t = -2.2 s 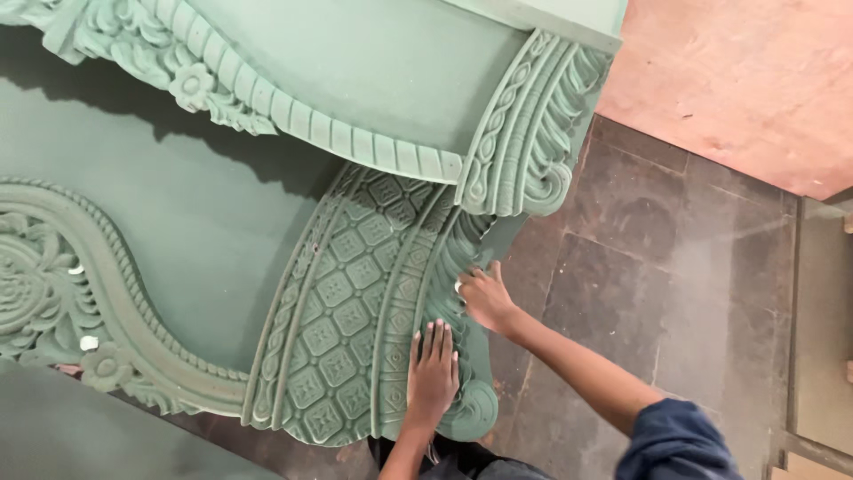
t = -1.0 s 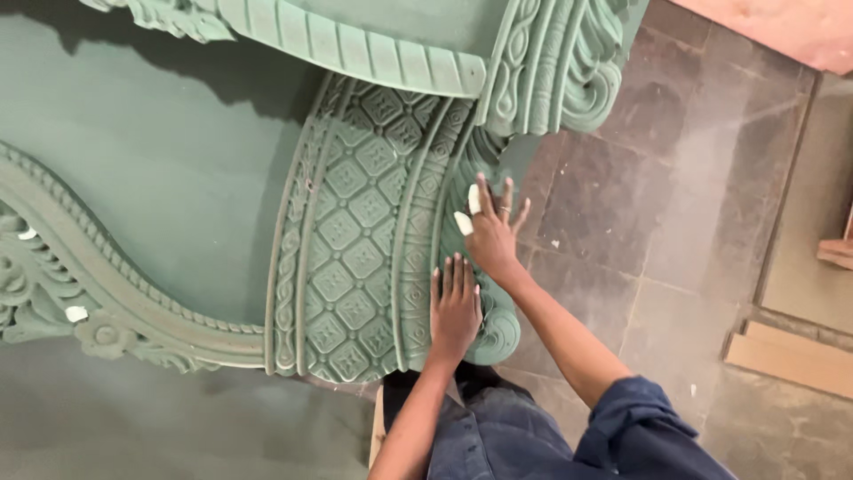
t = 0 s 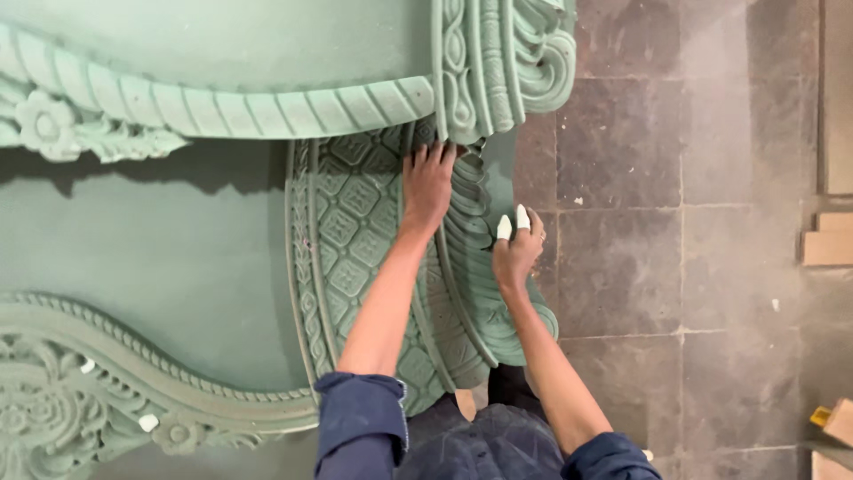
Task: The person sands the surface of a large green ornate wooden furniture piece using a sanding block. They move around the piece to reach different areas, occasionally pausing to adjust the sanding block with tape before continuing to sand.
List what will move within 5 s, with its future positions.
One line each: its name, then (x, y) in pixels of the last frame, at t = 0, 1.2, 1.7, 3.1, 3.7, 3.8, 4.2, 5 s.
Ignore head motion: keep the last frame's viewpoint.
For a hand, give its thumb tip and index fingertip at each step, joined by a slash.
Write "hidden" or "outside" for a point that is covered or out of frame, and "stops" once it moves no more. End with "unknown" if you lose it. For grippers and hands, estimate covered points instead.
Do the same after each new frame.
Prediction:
left hand: (447, 166)/(451, 146) (448, 171)/(460, 166) (440, 171)/(452, 165) (468, 134)/(468, 94) (470, 140)/(477, 108) (462, 142)/(473, 105) (471, 132)/(475, 108) (457, 140)/(461, 115)
right hand: (507, 219)/(521, 206) (490, 208)/(503, 206) (489, 208)/(505, 206) (487, 205)/(509, 202) (483, 199)/(504, 200) stops

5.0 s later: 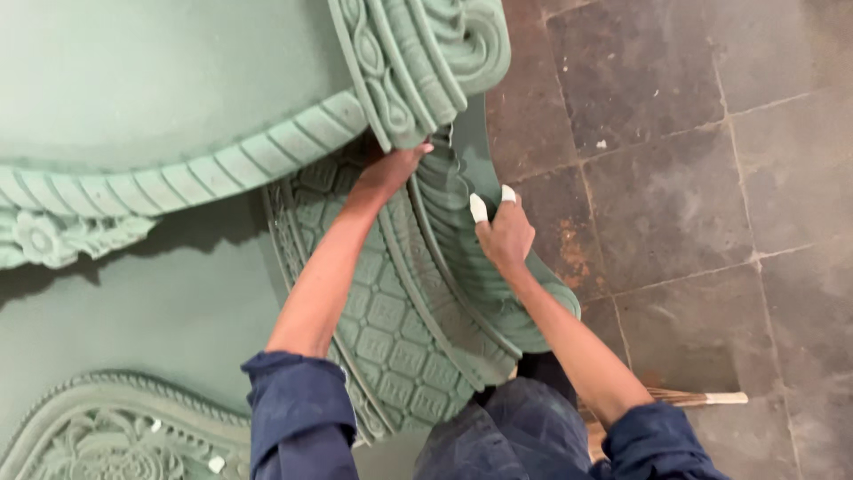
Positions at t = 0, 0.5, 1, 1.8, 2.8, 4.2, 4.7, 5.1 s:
small reddish-brown sandpaper piece: hidden hidden hidden (425, 185) (419, 201) (406, 197) (433, 283) (456, 294)
left hand: (433, 148)/(432, 120) (421, 173)/(431, 155) (431, 173)/(442, 158) (436, 209)/(445, 182) (437, 217)/(445, 194) (414, 223)/(424, 198) (428, 294)/(430, 279) (443, 300)/(449, 291)
right hand: (475, 204)/(503, 193) (479, 199)/(508, 188) (480, 200)/(509, 186) (485, 195)/(509, 183) (499, 195)/(511, 184) (502, 194)/(506, 183) (504, 195)/(505, 186) (457, 300)/(452, 280)

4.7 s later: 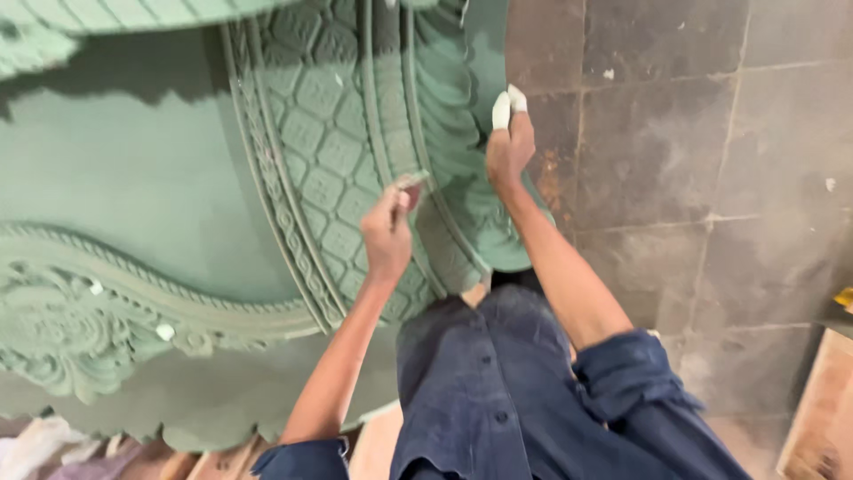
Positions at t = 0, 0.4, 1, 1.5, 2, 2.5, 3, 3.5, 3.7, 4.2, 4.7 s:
small reddish-brown sandpaper piece: (411, 188) (432, 204) (415, 138) (484, 119) (485, 122) (462, 114) (462, 97) (471, 97) (479, 102) (457, 96) (447, 148)
left hand: (403, 199)/(408, 183) (416, 208)/(425, 199) (425, 146)/(414, 129) (479, 135)/(486, 103) (473, 131)/(486, 111) (445, 120)/(465, 98) (469, 124)/(487, 105) (475, 124)/(496, 101) (482, 122)/(500, 94) (473, 128)/(495, 99) (493, 162)/(508, 146)
right hand: (508, 100)/(509, 89) (433, 210)/(431, 187) (529, 166)/(515, 146) (542, 108)/(545, 91) (525, 96)/(542, 93) (519, 99)/(542, 95) (521, 94)/(544, 92) (523, 93)/(548, 88) (523, 95)/(547, 88) (530, 96)/(547, 90) (541, 88)/(542, 88)

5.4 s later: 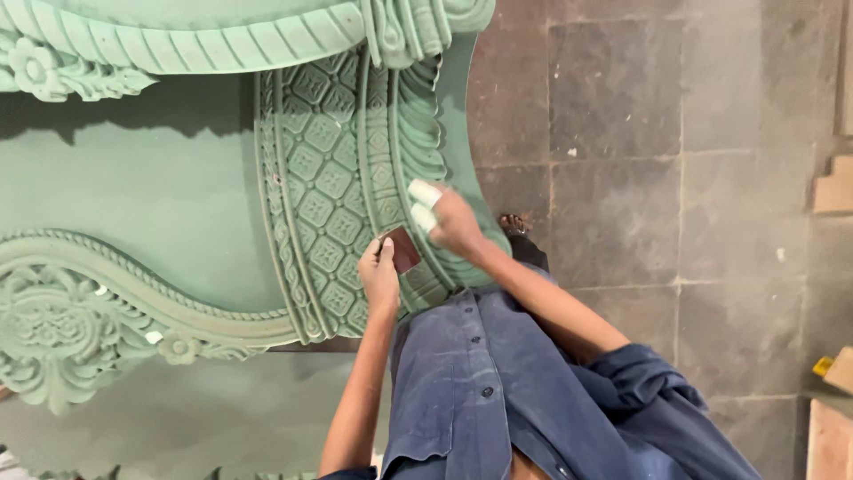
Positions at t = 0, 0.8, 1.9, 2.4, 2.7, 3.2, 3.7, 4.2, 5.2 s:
left hand: (390, 242)/(394, 234) (384, 130)/(352, 126) (379, 121)/(345, 122) (382, 122)/(348, 122) (383, 121)/(349, 119) (387, 109)/(351, 107) (381, 119)/(348, 110) (367, 125)/(343, 113) (356, 118)/(339, 109)
right hand: (421, 215)/(418, 188) (428, 64)/(415, 57) (414, 61)/(390, 54) (405, 103)/(377, 77) (392, 100)/(368, 77) (391, 83)/(367, 59) (397, 93)/(382, 75) (390, 84)/(364, 51) (382, 90)/(359, 59)

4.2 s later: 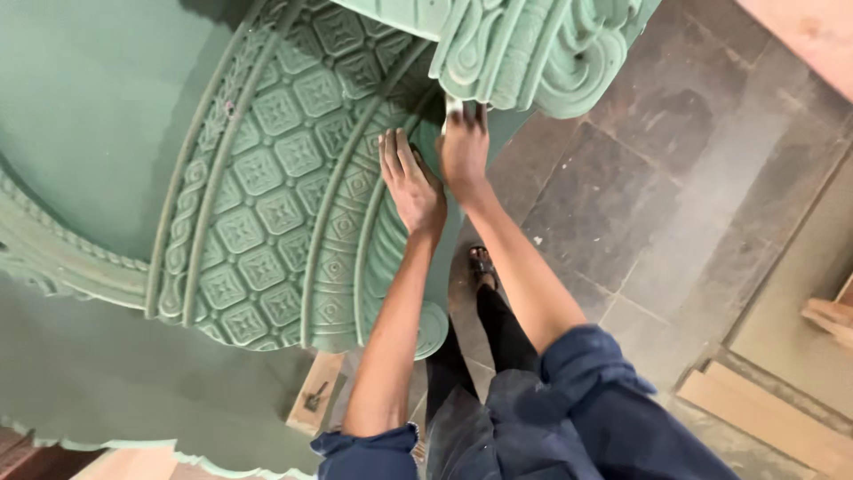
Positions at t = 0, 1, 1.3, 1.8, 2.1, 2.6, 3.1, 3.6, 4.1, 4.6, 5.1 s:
small reddish-brown sandpaper piece: hidden hidden hidden hidden (478, 122) hidden hidden hidden hidden hidden (429, 165)
left hand: (414, 153)/(399, 127) (415, 145)/(400, 122) (414, 149)/(402, 123) (413, 151)/(405, 129) (411, 149)/(402, 128) (407, 153)/(399, 132) (400, 152)/(392, 133) (387, 154)/(382, 130) (382, 156)/(381, 131) (378, 159)/(383, 138) (362, 164)/(348, 142)
right hand: (452, 128)/(451, 87) (441, 128)/(441, 89) (445, 132)/(441, 94) (448, 131)/(445, 100) (484, 144)/(482, 119) (448, 156)/(440, 121) (445, 154)/(435, 133) (434, 160)/(423, 123) (419, 176)/(411, 140) (421, 178)/(409, 142) (433, 166)/(421, 154)

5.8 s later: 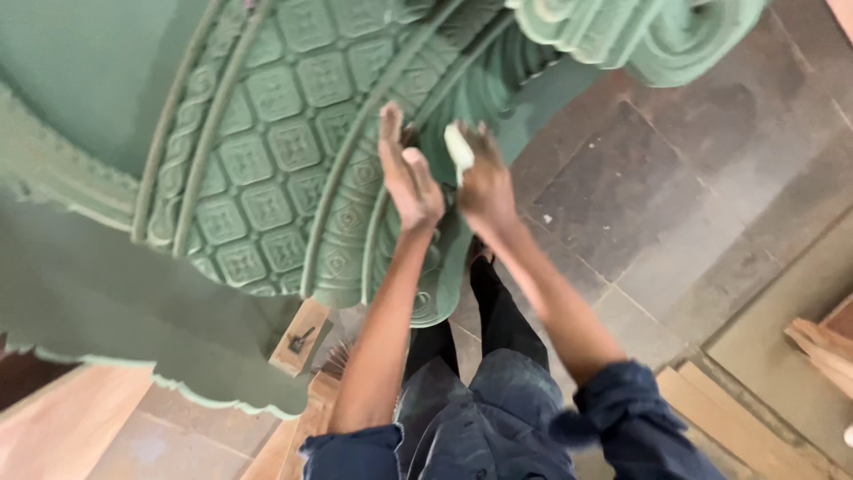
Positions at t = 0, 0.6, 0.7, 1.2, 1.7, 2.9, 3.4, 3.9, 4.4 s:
left hand: (405, 152)/(383, 113) (401, 155)/(388, 112) (400, 154)/(386, 112) (399, 153)/(390, 111) (395, 151)/(385, 115) (432, 138)/(404, 110) (436, 147)/(408, 122) (445, 156)/(412, 130) (448, 157)/(414, 130)
right hand: (472, 169)/(459, 126) (432, 151)/(427, 104) (432, 142)/(424, 93) (444, 162)/(423, 129) (483, 193)/(465, 155) (558, 69)/(551, 52) (543, 64)/(533, 54) (540, 68)/(533, 53) (525, 59)/(523, 54)

